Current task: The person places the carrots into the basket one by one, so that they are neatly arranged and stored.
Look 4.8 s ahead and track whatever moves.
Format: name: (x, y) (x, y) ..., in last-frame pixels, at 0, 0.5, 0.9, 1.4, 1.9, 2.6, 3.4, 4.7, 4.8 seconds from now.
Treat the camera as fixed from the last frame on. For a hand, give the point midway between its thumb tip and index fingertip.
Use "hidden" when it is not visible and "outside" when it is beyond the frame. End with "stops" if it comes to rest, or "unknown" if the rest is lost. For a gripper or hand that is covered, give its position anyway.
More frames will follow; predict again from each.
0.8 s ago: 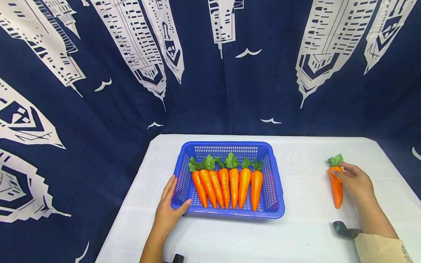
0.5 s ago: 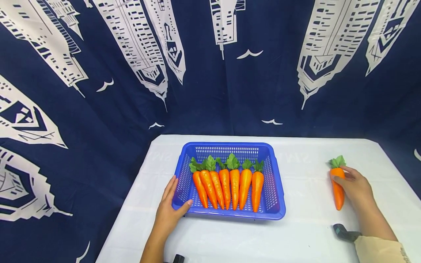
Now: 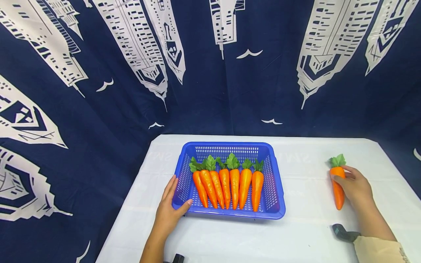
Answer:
orange carrot with green leaves: (338, 183) (337, 180) (332, 172) (321, 164) (307, 152) (282, 144) (257, 145) (230, 168) (230, 169)
right hand: (345, 171) (346, 166) (341, 157) (331, 148) (316, 137) (287, 129) (262, 132) (231, 158) (231, 159)

